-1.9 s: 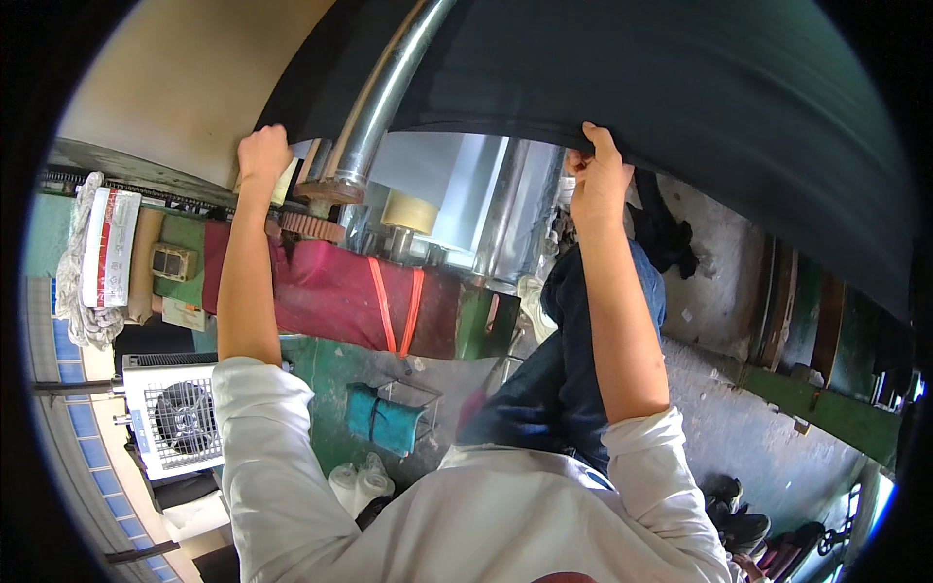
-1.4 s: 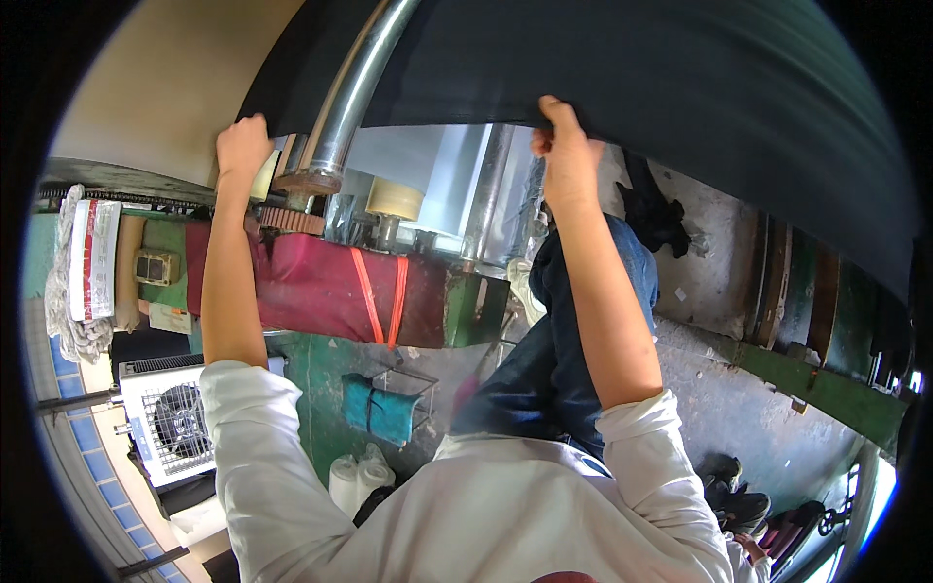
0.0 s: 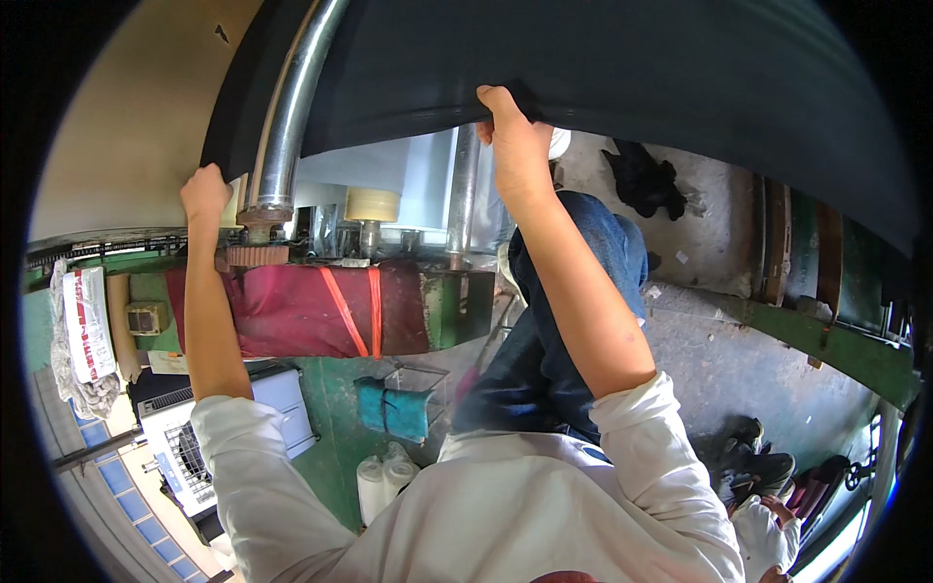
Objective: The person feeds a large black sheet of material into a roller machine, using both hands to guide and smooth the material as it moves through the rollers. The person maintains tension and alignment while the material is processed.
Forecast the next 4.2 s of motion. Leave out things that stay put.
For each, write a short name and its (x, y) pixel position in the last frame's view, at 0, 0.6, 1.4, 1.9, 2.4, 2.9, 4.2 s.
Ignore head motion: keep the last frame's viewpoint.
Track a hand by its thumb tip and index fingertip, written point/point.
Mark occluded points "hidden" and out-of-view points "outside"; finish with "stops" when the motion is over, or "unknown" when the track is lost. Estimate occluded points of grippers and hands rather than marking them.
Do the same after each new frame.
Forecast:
large black fabric sheet: (539, 51) (537, 53) (565, 56) (548, 54) (560, 55) stops
right hand: (486, 90)/(494, 97) (485, 88)/(494, 91) (468, 100)/(484, 84) unknown

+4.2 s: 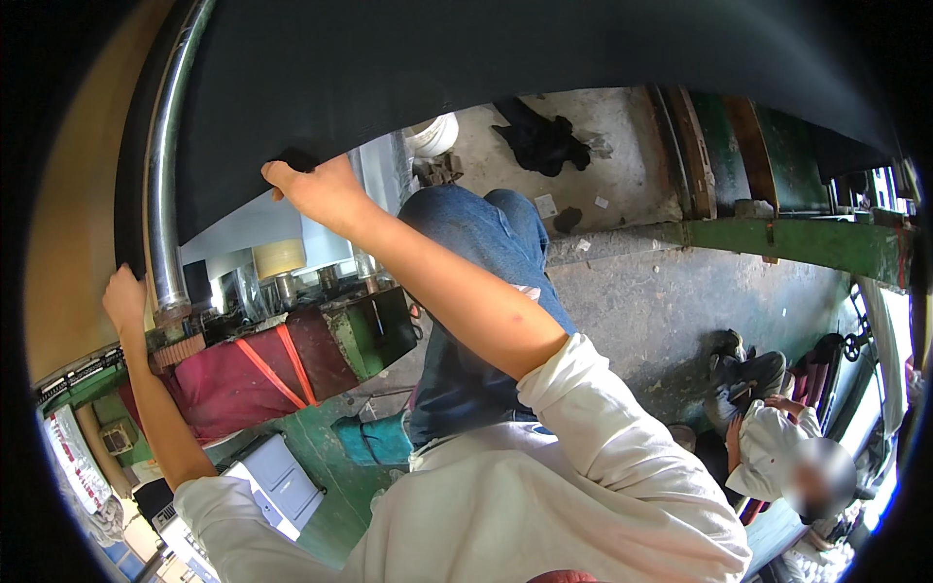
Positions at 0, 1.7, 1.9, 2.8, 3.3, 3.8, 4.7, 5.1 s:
right hand: (267, 168)/(271, 161) (276, 153)/(291, 133) stops

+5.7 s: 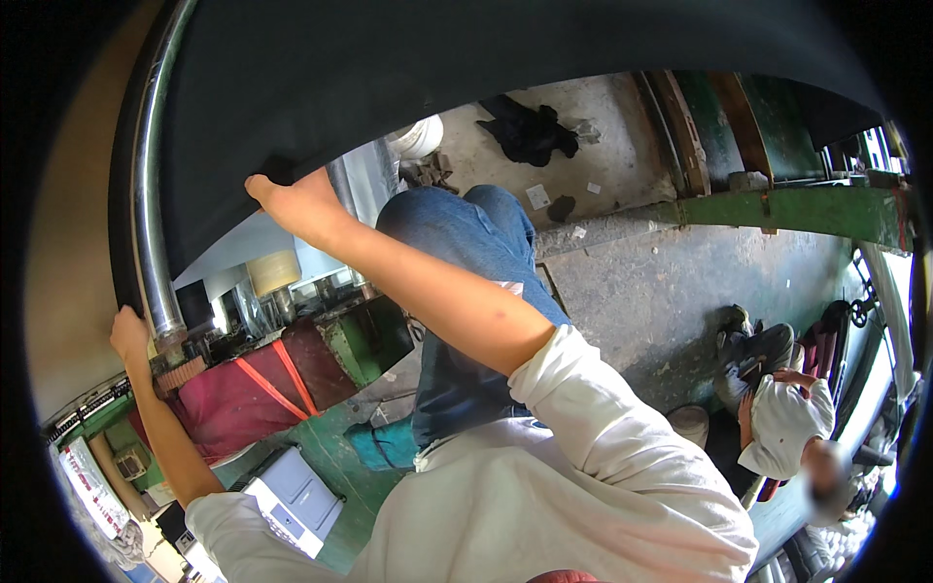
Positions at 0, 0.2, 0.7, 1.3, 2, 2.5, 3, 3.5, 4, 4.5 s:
large black fabric sheet: (376, 52) (379, 51) (378, 52) (378, 52) (345, 25) outside outside outside outside outside
thick chrome roller with end bracket: (149, 125) (149, 125) (149, 125) (149, 125) (149, 125) (149, 125) (149, 125) (138, 103) (152, 104) (178, 79)
left hand: (130, 312)/(129, 317) (130, 315)/(127, 319) (132, 309)/(127, 309) (133, 318)/(127, 317) (140, 314)/(141, 315) (145, 315)/(145, 313) (147, 295)/(147, 292) (144, 296)/(141, 291) (128, 283)/(125, 276) (132, 287)/(126, 276)
right hand: (253, 180)/(269, 151) (254, 180)/(269, 152) (255, 178)/(269, 153) (253, 179)/(268, 151) (260, 199)/(277, 210) (292, 140)/(296, 151) (239, 288)/(233, 274) (201, 303)/(190, 304) (213, 318)/(182, 314) (264, 240)/(271, 218)

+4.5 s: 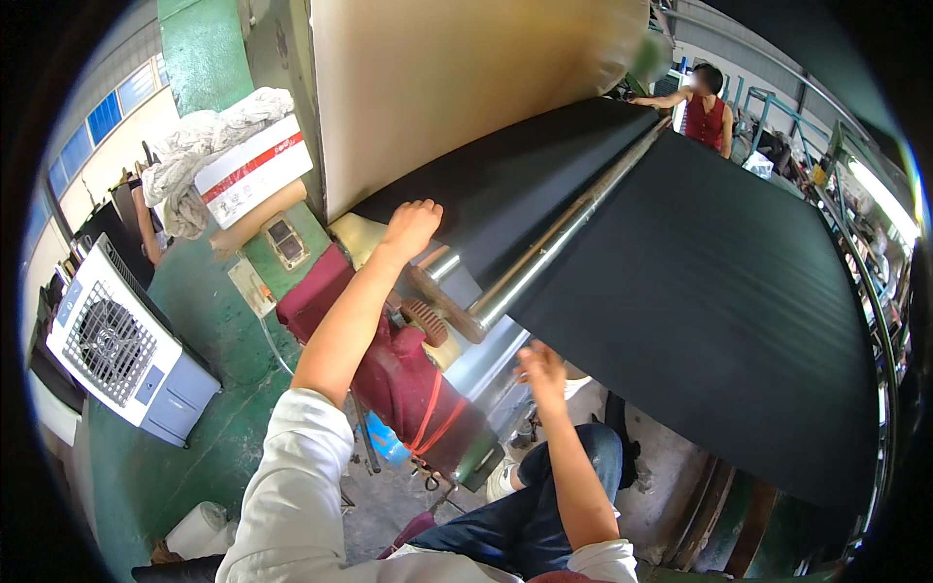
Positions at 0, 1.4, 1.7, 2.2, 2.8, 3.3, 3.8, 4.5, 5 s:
large black fabric sheet: (671, 262) (722, 317) (706, 324) (702, 336) (719, 331) (733, 306) (695, 265) (661, 284) (704, 283)
long thin metal guide bar: (863, 284) (863, 284) (895, 378) (896, 404) (881, 400) stops
left hand: (420, 225)/(429, 215) (406, 215)/(412, 210) (375, 212)/(366, 218) (408, 218)/(393, 191) (426, 231)/(416, 212) (415, 228)/(409, 215) (413, 202)/(421, 200) (405, 210)/(402, 212) (413, 203)/(416, 200)
right hand: (528, 355)/(532, 348) (690, 453)/(676, 449) unknown

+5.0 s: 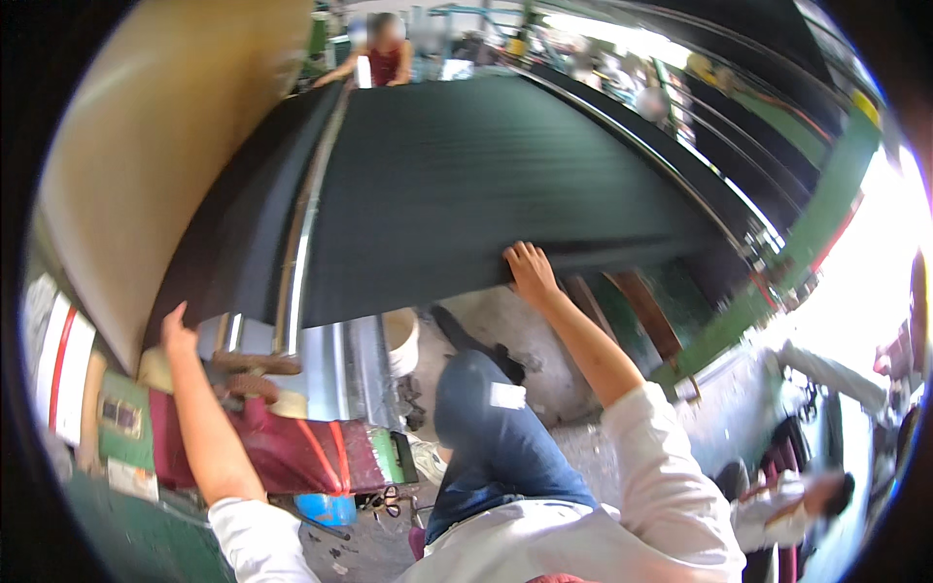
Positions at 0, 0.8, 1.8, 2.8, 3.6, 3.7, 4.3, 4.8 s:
large black fabric sheet: (437, 189) (467, 202) (424, 211) (476, 201) (473, 208) (466, 206) (461, 217) (448, 217)
left hand: (178, 306)/(178, 302) (159, 312)/(162, 308) (165, 309)/(167, 312) (159, 315)/(166, 308) (151, 327)/(158, 325) (150, 323)/(158, 323) (139, 331)/(145, 324) (138, 330)/(143, 323)
right hand: (513, 272)/(508, 259) (458, 313)/(459, 309) (466, 318)/(463, 315) (473, 313)/(471, 304) (499, 327)/(498, 315) (488, 324)/(486, 314) (519, 326)/(516, 313) (478, 332)/(474, 320)

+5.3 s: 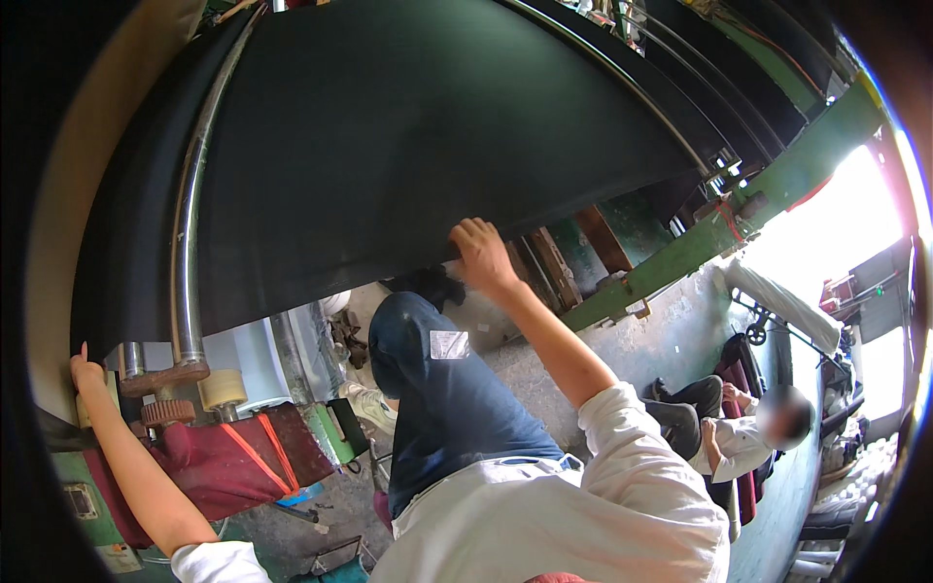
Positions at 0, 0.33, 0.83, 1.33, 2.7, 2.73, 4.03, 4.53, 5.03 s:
large black fabric sheet: (379, 138) (373, 132) (385, 133) (381, 133) (378, 127) (371, 124) (333, 135) (332, 127) (382, 136)
left hand: (80, 352)/(82, 343) (76, 358)/(77, 350) (80, 352)/(81, 344) (78, 367)/(86, 378) (85, 360)/(84, 350) (84, 364)/(82, 353) (93, 343)/(96, 329) (87, 343)/(91, 331) (80, 346)/(85, 337)
right hand: (460, 257)/(456, 241) (418, 280)/(412, 267) (474, 228)/(470, 217) (410, 270)/(406, 263) (452, 225)/(445, 210) (448, 227)/(444, 217) (456, 264)/(447, 211) (477, 247)/(467, 212) (429, 248)/(430, 239)

